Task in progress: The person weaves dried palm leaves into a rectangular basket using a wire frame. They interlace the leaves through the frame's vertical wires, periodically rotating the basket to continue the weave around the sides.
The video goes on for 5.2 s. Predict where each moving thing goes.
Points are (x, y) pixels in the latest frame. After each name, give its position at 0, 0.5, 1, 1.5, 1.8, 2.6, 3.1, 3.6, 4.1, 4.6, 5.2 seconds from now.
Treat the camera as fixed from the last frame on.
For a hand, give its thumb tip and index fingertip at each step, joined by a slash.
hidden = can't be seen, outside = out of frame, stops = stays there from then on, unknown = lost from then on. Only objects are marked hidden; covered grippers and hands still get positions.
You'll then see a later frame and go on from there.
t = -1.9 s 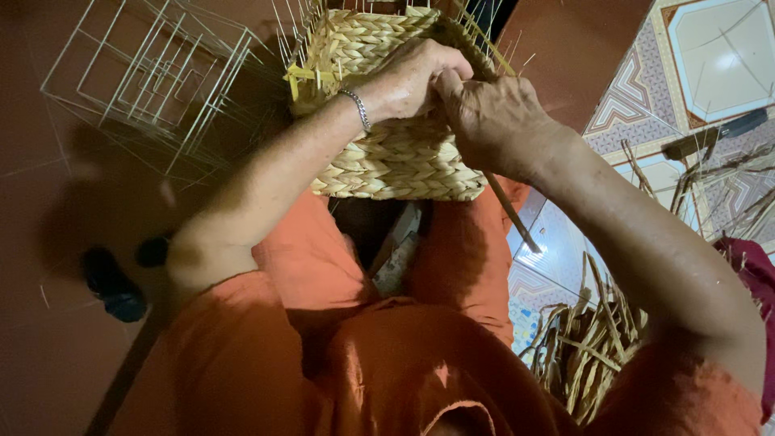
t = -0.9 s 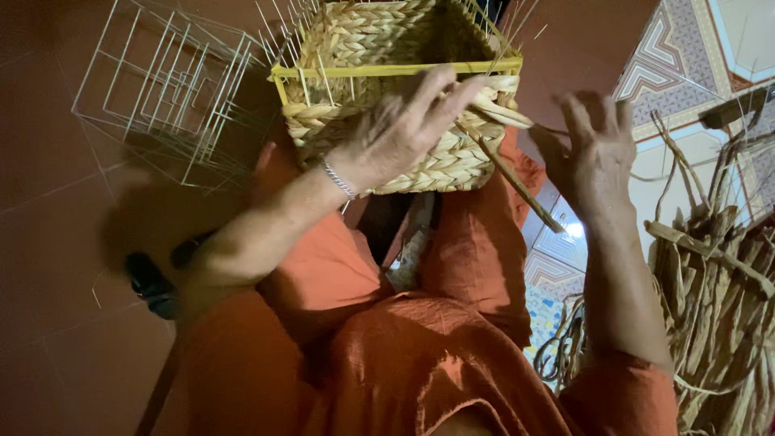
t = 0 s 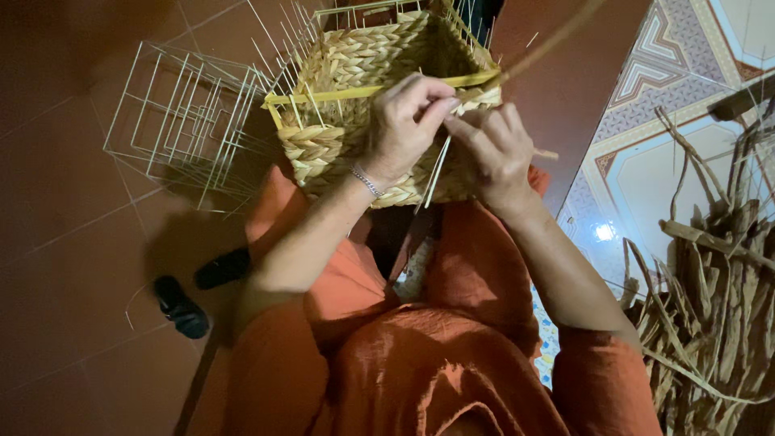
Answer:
woven rectangular basket on wire frame: (385, 109) (381, 111) (381, 115) (379, 137) (384, 146) (382, 129) (381, 122) (377, 117) (384, 118) stops
long dried palm leaf strand: (719, 245) (719, 245) (719, 245) (719, 245) (719, 245) (740, 246) (606, 150) (584, 138) (575, 119) (582, 115) (599, 133)
left hand: (450, 99)/(447, 88) (458, 112)/(455, 104) (450, 86)/(437, 79) (426, 105)/(427, 106) (400, 106)/(404, 99) (412, 107)/(404, 97) (431, 124)/(432, 121) (443, 130)/(442, 125) (450, 90)/(445, 81) (459, 98)/(460, 94) (471, 106)/(472, 96)
right hand: (454, 132)/(448, 115) (473, 96)/(502, 78) (469, 104)/(498, 108) (557, 194)/(567, 196) (631, 251)/(640, 250) (648, 154)/(650, 150) (473, 118)/(490, 114) (468, 113)/(488, 111) (500, 182)/(515, 164) (624, 180)/(579, 162) (493, 102)/(498, 97)

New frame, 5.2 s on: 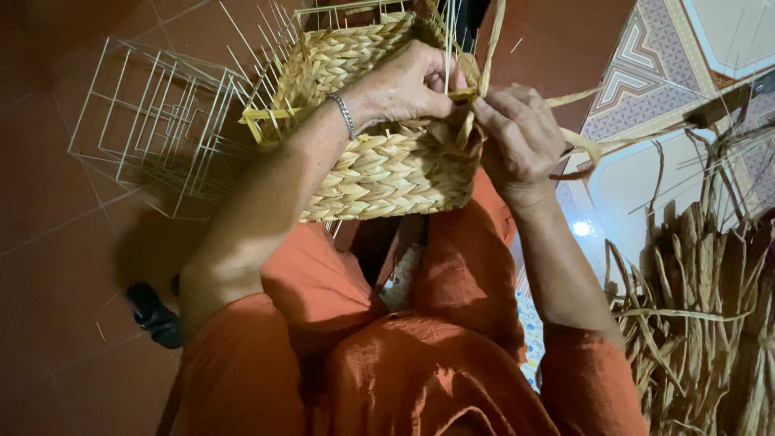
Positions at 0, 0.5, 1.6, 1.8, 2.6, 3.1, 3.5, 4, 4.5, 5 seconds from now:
long dried palm leaf strand: (579, 142) (554, 153) (518, 178) (516, 183) (519, 187) (521, 190) (526, 174) (521, 174) stops
left hand: (452, 108)/(452, 98) (434, 101)/(457, 90) (447, 110)/(452, 109) (449, 116)/(449, 117) (447, 114)/(454, 114) (456, 109)/(447, 108) (461, 102)/(438, 96) (443, 128)/(458, 109) (442, 125)/(451, 106) (443, 102)/(433, 112)
right hand: (475, 107)/(480, 103) (467, 138)/(466, 108) (478, 113)/(471, 108) (488, 121)/(481, 109) (472, 138)/(474, 126) (481, 104)/(474, 100) (482, 111)/(475, 109) (491, 98)/(494, 110) (522, 89)/(517, 87) (514, 102)/(514, 100)

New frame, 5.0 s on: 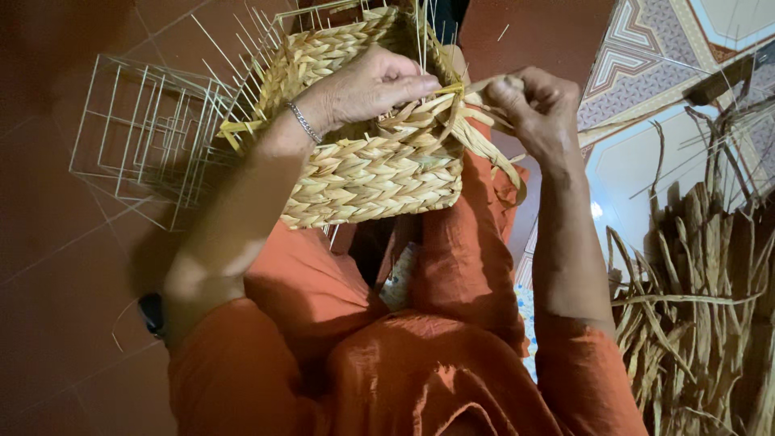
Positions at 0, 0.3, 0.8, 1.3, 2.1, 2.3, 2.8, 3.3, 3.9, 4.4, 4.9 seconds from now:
long dried palm leaf strand: (506, 166) (506, 166) (507, 165) (507, 165) (504, 162) (507, 167) (501, 168) (471, 143) (503, 145) (503, 120) (546, 76)
left hand: (430, 94)/(421, 104) (430, 111)/(426, 104) (439, 111)/(434, 102) (431, 109)/(422, 111) (440, 101)/(436, 97) (449, 110)/(445, 104) (446, 95)/(428, 38) (434, 101)/(436, 72) (446, 91)/(441, 59) (442, 87)/(442, 69) (437, 91)/(446, 95)
right hand: (504, 89)/(503, 87) (577, 55)/(562, 69) (527, 87)/(516, 100) (520, 96)/(520, 112) (476, 94)/(479, 86) (486, 110)/(493, 122) (504, 110)/(494, 99) (451, 147)/(479, 132) (463, 80)/(467, 81) (487, 96)/(493, 91) (475, 97)/(485, 93)

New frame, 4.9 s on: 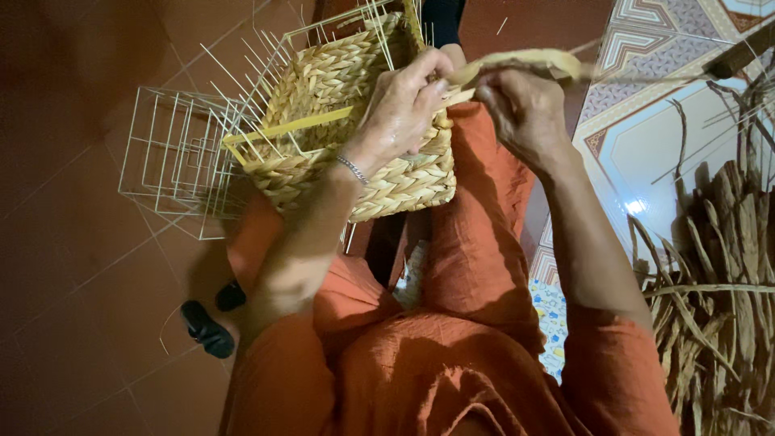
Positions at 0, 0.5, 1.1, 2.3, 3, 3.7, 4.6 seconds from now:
woven rectangular basket on wire frame: (345, 117) (345, 118) (344, 115) (401, 128) (510, 129) (514, 120) (520, 125)
long dried palm leaf strand: (551, 61) (557, 108) (515, 103) (433, 156) (508, 148) (410, 175) (435, 159)
left hand: (439, 87)/(449, 91) (441, 90)/(430, 60) (446, 81)/(434, 95) (191, 147)/(190, 135) (341, 146)/(335, 124) (360, 154)/(372, 139) (368, 139)/(376, 134)
right hand: (478, 90)/(488, 85) (486, 112)/(494, 70) (450, 58)/(445, 67) (589, 93)/(601, 78) (661, 182)/(676, 145) (427, 187)/(428, 188) (444, 156)/(474, 167)

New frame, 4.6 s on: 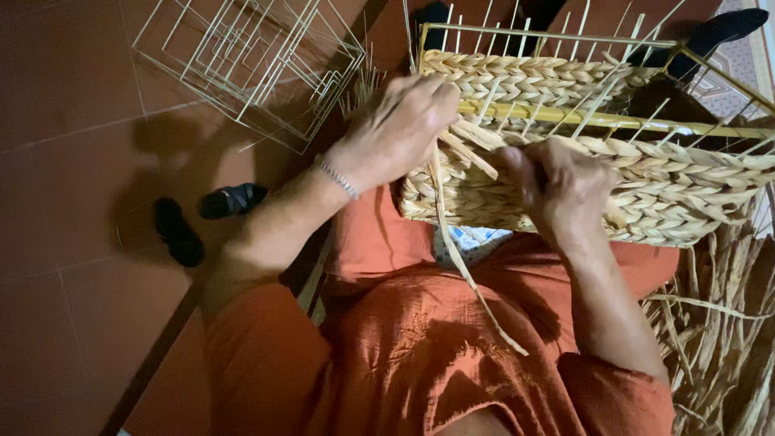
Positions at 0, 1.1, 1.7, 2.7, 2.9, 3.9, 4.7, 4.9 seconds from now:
woven rectangular basket on wire frame: (587, 139) (589, 139) (591, 139) (568, 168) (515, 188) (497, 175) (574, 162) (573, 154)
long dried palm leaf strand: (496, 145) (580, 215) (526, 211) (499, 223) (441, 216) (410, 209) (487, 214) (490, 210)
thin dried palm leaf strand: hidden hidden hidden hidden hidden (713, 292) (680, 286) (662, 283)
left hand: (437, 105)/(447, 102) (440, 125)/(504, 106) (469, 150)/(474, 121) (455, 128)/(464, 99) (404, 129)/(407, 110) (372, 124)/(368, 114) (438, 135)/(432, 134) (446, 135)/(440, 134)
right hand: (511, 144)/(530, 163) (460, 181)/(475, 137) (500, 124)/(497, 121) (555, 202)/(562, 202) (621, 268)/(616, 271) (716, 267)/(722, 270) (737, 178)/(746, 186) unknown

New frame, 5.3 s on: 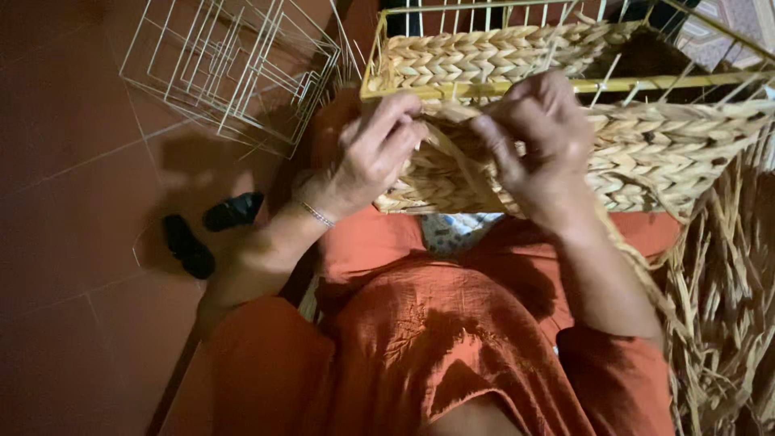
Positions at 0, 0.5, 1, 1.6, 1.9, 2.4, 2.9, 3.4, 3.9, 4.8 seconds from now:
woven rectangular basket on wire frame: (557, 115) (561, 113) (564, 111) (561, 113) (560, 115) (561, 117) (555, 119) (556, 117) (553, 123) (544, 124)
thin dried palm leaf strand: (618, 240) (590, 218) (629, 255) (560, 220) (519, 173) (577, 211) (511, 160) (518, 121) (515, 140) (624, 172)
left hand: (423, 121)/(417, 129) (428, 126)/(429, 117) (444, 92)/(466, 69) (470, 126)/(479, 94) (449, 118)/(449, 120) (449, 92)/(473, 73) (447, 125)/(480, 103) (478, 128)/(482, 108) (466, 107)/(473, 99) (485, 96)/(493, 84)
right hand: (476, 115)/(496, 120) (448, 121)/(469, 122) (493, 147)/(495, 136) (516, 100)/(533, 108) (502, 110)/(537, 126) (678, 168)/(690, 176) (514, 171)/(528, 166) (539, 106)/(547, 111) (521, 146)/(526, 147) (517, 165)/(531, 144)

